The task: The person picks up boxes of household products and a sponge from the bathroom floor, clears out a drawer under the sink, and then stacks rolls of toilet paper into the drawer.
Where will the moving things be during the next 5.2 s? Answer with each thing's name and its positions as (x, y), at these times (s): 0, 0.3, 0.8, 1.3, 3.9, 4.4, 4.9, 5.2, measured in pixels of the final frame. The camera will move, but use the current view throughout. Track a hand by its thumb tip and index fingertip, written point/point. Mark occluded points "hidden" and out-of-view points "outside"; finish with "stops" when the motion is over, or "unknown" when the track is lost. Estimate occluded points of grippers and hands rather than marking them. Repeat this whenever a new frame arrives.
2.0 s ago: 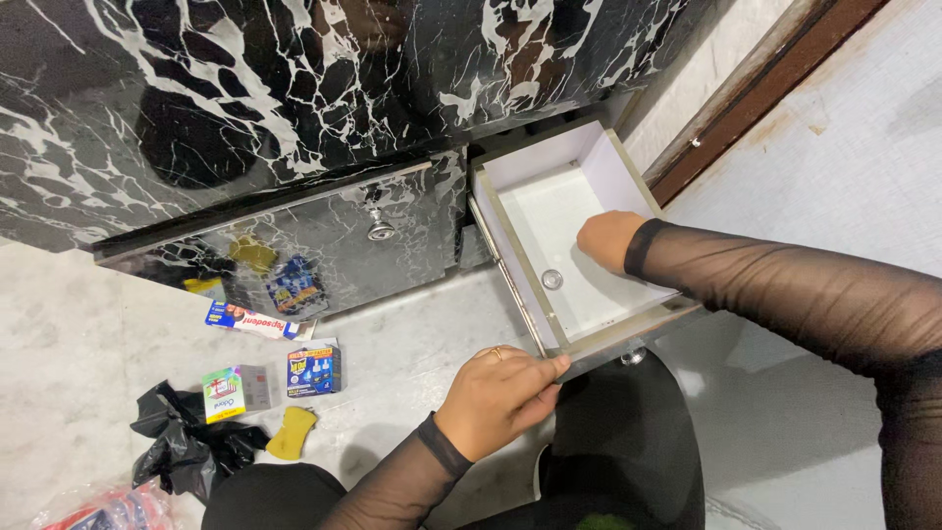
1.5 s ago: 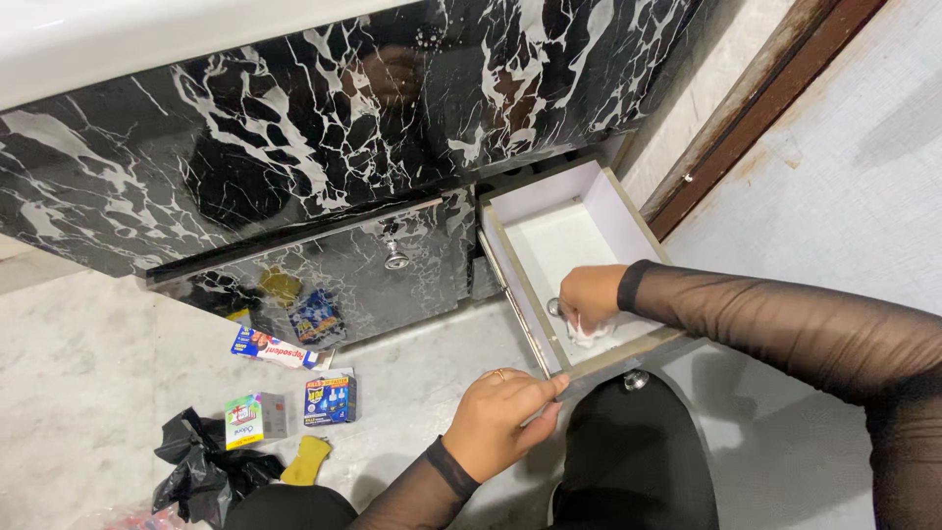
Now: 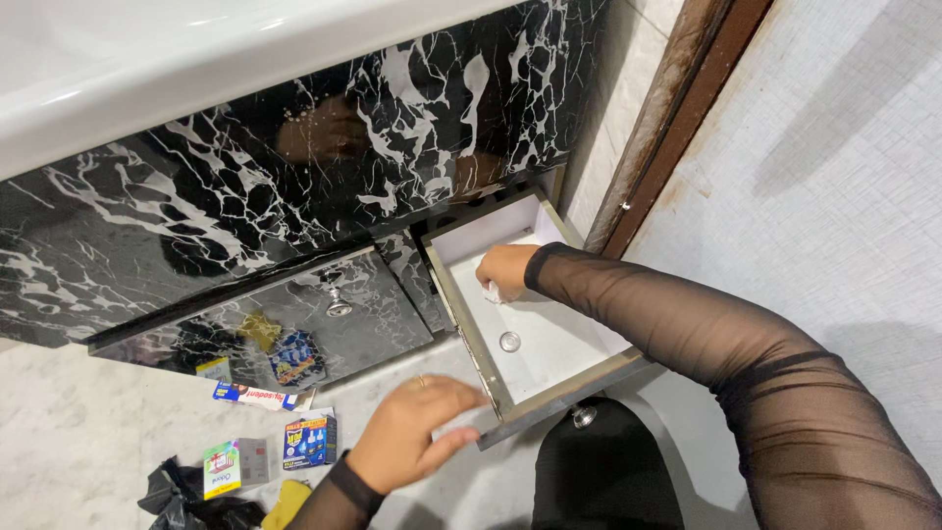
crumpled white tissue: (493, 291) (483, 270) (514, 281) (544, 293) (454, 409) stops
left hand: (477, 434)/(479, 404) (487, 359)/(481, 319) (497, 377)/(480, 315) (496, 381)/(480, 320) (478, 455)/(481, 426) stops
right hand: (502, 293)/(494, 288) (498, 265)/(490, 265) (499, 259)/(495, 257) (543, 281)/(541, 277) unknown

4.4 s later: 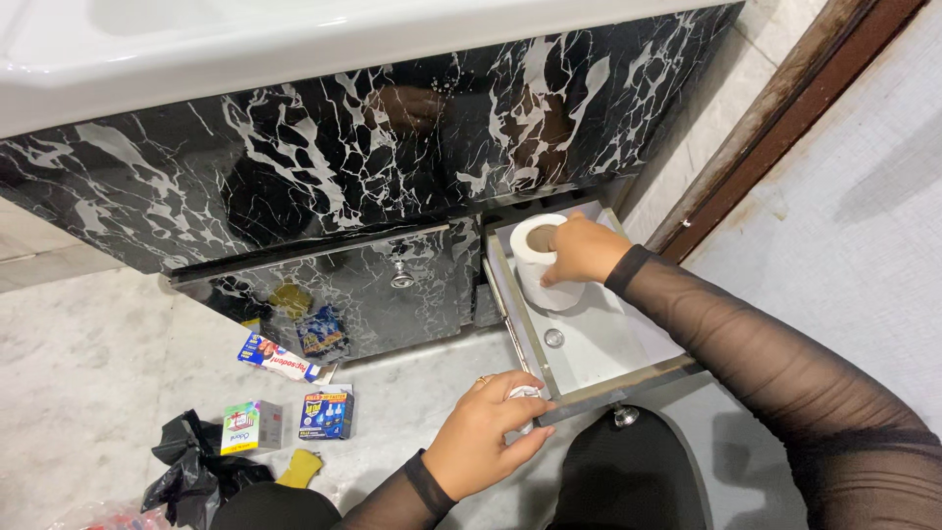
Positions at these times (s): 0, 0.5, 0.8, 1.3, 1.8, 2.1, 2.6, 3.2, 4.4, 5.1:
black marble-patterned drawer: (586, 311) (586, 311) (586, 311) (584, 305) (577, 274) (569, 251) (566, 226) (555, 199) stops
crumpled white tissue: (524, 392) (527, 395) (525, 393) (521, 391) (497, 338) hidden hidden hidden hidden (483, 243)
toilet roll with brown core: (545, 262) (535, 256) (532, 250) (564, 239) (564, 239) (564, 239) (564, 239) hidden hidden hidden
left hand: (547, 434)/(549, 410) (547, 435)/(552, 411) (549, 432)/(552, 409) (547, 421)/(546, 397) (524, 357)/(519, 334) (515, 321)/(505, 302) (512, 293)/(501, 275) (498, 252)/(491, 229) (492, 236)/(489, 232) (498, 237)/(487, 222)
right hand: (547, 286)/(550, 253) (530, 286)/(554, 262) (537, 297)/(538, 248) (627, 347)/(632, 345) (593, 427)/(584, 394) (561, 382)/(561, 349) (534, 333)/(549, 344) (535, 272)/(566, 275) (545, 313)/(535, 300) (546, 309)/(543, 307)

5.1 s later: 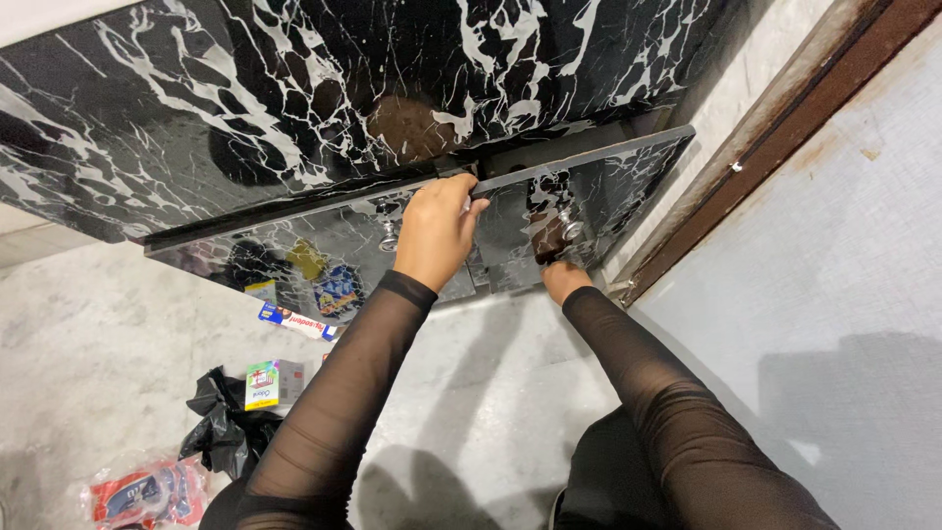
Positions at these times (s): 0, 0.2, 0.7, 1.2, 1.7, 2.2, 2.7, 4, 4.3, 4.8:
black marble-patterned drawer: (562, 162) (565, 159) (564, 161) (562, 165) (565, 163) (559, 163) (559, 164) (569, 183) (583, 229) (529, 242)
black marble-patterned drawer: hidden hidden hidden hidden hidden hidden hidden hidden (527, 323) (520, 272)
crumpled white tissue: (467, 208) (461, 202) (462, 199) (459, 214) (464, 203) (463, 215) (461, 220) (468, 245) hidden hidden
left hand: (485, 201)/(472, 182) (484, 198)/(469, 178) (487, 196)/(470, 175) (486, 212)/(469, 192) (489, 202)/(473, 183) (487, 212)/(475, 191) (484, 215)/(472, 198) (482, 234)/(470, 232) (499, 306)/(484, 293) (484, 332)/(475, 313)
right hand: (555, 278)/(553, 276) (555, 278)/(552, 275) (555, 281)/(551, 279) (554, 281)/(554, 280) (556, 285)/(552, 283) (553, 285)/(553, 284) (553, 285)/(551, 284) (552, 288)/(548, 281) (556, 294)/(552, 286) (565, 309)/(559, 302)

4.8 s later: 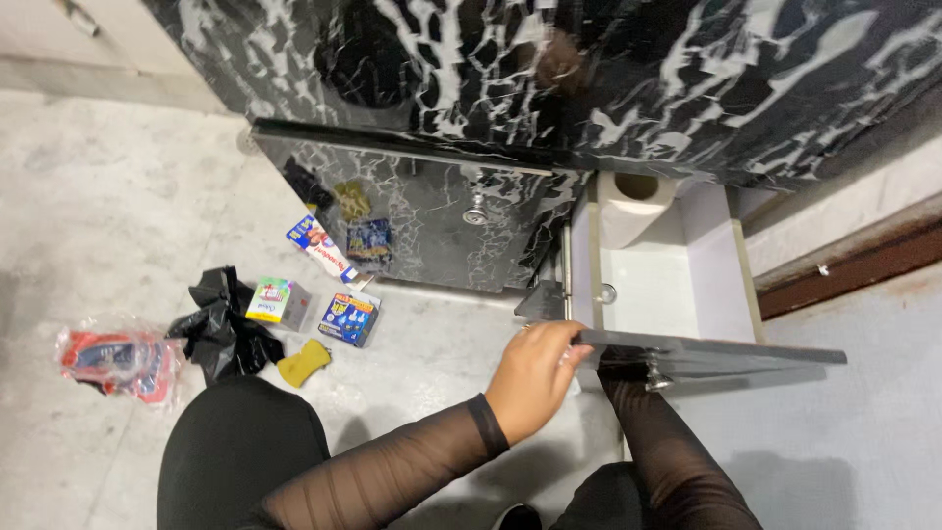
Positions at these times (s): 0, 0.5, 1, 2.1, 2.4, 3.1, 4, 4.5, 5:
black marble-patterned drawer: (665, 280) (600, 251) (602, 251) (667, 220) (679, 224) (693, 233) (691, 232) (699, 232) (703, 243)
black marble-patterned drawer: (556, 294) (569, 292) (578, 300) (615, 340) (610, 350) (601, 355) (599, 368) stops
left hand: (583, 350)/(577, 328) (582, 332)/(579, 314) (597, 329)/(596, 313) (610, 258)/(610, 235) (612, 253)/(616, 231) (615, 257)/(618, 238) (609, 261)/(609, 239) (604, 264)/(606, 242) (606, 270)/(609, 248)
right hand: (589, 345)/(583, 336) (601, 376)/(594, 368) (601, 382)/(592, 373) (612, 403)/(592, 389) (612, 422)/(593, 402) (585, 446)/(565, 410) (574, 360)/(603, 348) (567, 364)/(613, 338) (607, 383)/(645, 334)

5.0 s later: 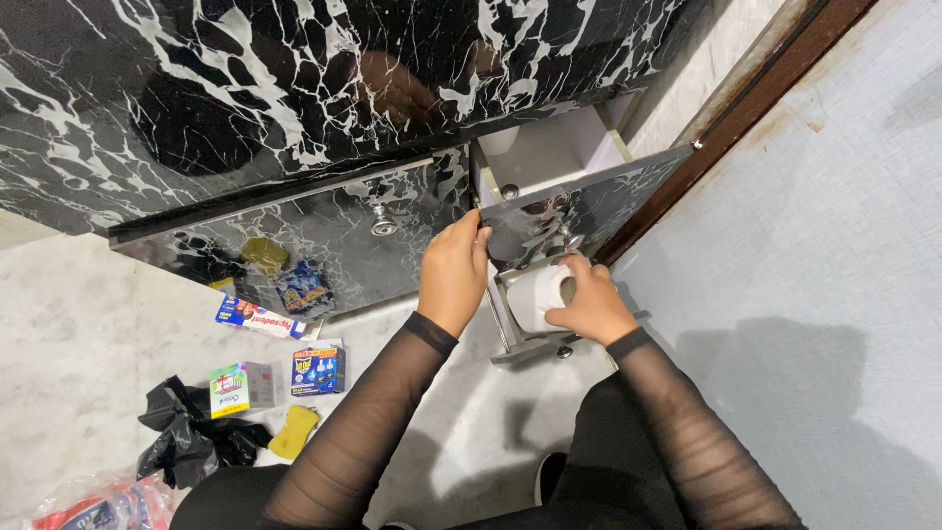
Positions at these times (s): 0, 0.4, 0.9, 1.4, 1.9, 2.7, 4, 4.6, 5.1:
black marble-patterned drawer: (551, 168) (549, 166) (548, 184) (553, 192) (555, 187) (584, 187) (555, 157) (553, 156) (569, 209)
toilet roll with brown core: (540, 297) (707, 220) (590, 153) (550, 162) (549, 150) (574, 121) stops
toilet roll with printed core: (550, 273) (550, 273) (550, 273) (550, 273) (550, 273) hidden (577, 275) (687, 243) (585, 163)
left hand: (486, 229)/(480, 209) (498, 233)/(484, 212) (503, 256)/(489, 241) (511, 264)/(497, 251) (507, 262)/(495, 243) (516, 266)/(508, 245) (495, 217)/(483, 197) (495, 225)/(484, 206) (516, 288)/(505, 272)
right hand: (551, 319)/(566, 261) (721, 275)/(718, 185) (611, 139)/(609, 100) (555, 173)/(564, 140) (571, 145)/(566, 133) (595, 314)/(583, 286) (582, 275)/(582, 263) (750, 277)/(738, 232) (614, 190)/(615, 151)

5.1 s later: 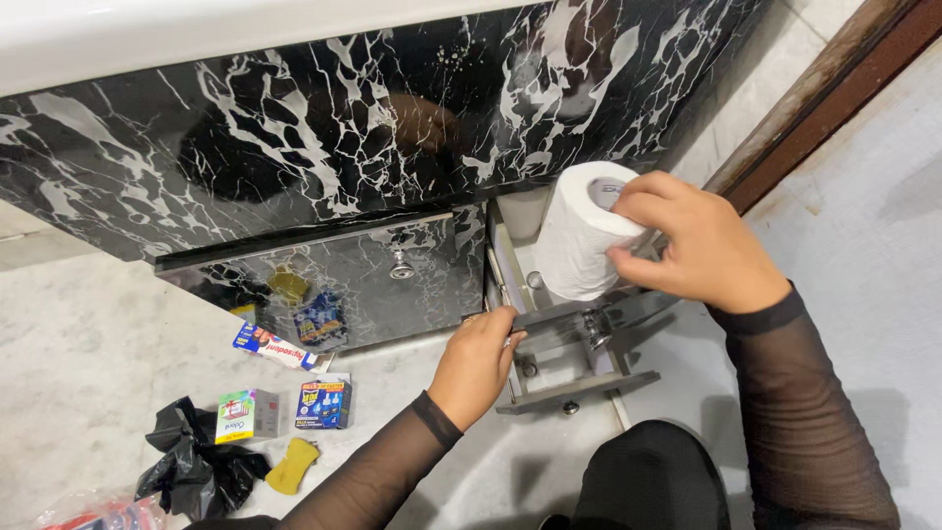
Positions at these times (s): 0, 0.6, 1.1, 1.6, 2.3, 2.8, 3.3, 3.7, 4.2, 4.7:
black marble-patterned drawer: (577, 265) (570, 278) (566, 272) (578, 264) (578, 239) (572, 227) stops
toilet roll with printed core: (592, 228) (558, 235) (543, 253) (547, 248) (538, 214) stops
toilet roll with printed core: hidden hidden hidden hidden hidden hidden hidden (536, 334) (552, 341) (590, 357)
left hand: (521, 337)/(511, 321) (520, 345)/(510, 332) (518, 346)/(507, 332) (523, 342)/(515, 322) (515, 303)/(505, 285) (509, 284)/(498, 265) (503, 281)/(500, 265) (495, 274)/(501, 255) (497, 277)/(498, 264) (501, 277)/(500, 265)
right hand: (620, 253)/(622, 216) (568, 254)/(576, 224) (552, 285)/(556, 263) (564, 280)/(564, 264) (609, 369)/(590, 359) (552, 340)/(536, 321) (543, 332)/(542, 332) (556, 336)/(549, 325) (555, 358)/(551, 331) (610, 369)/(601, 342)

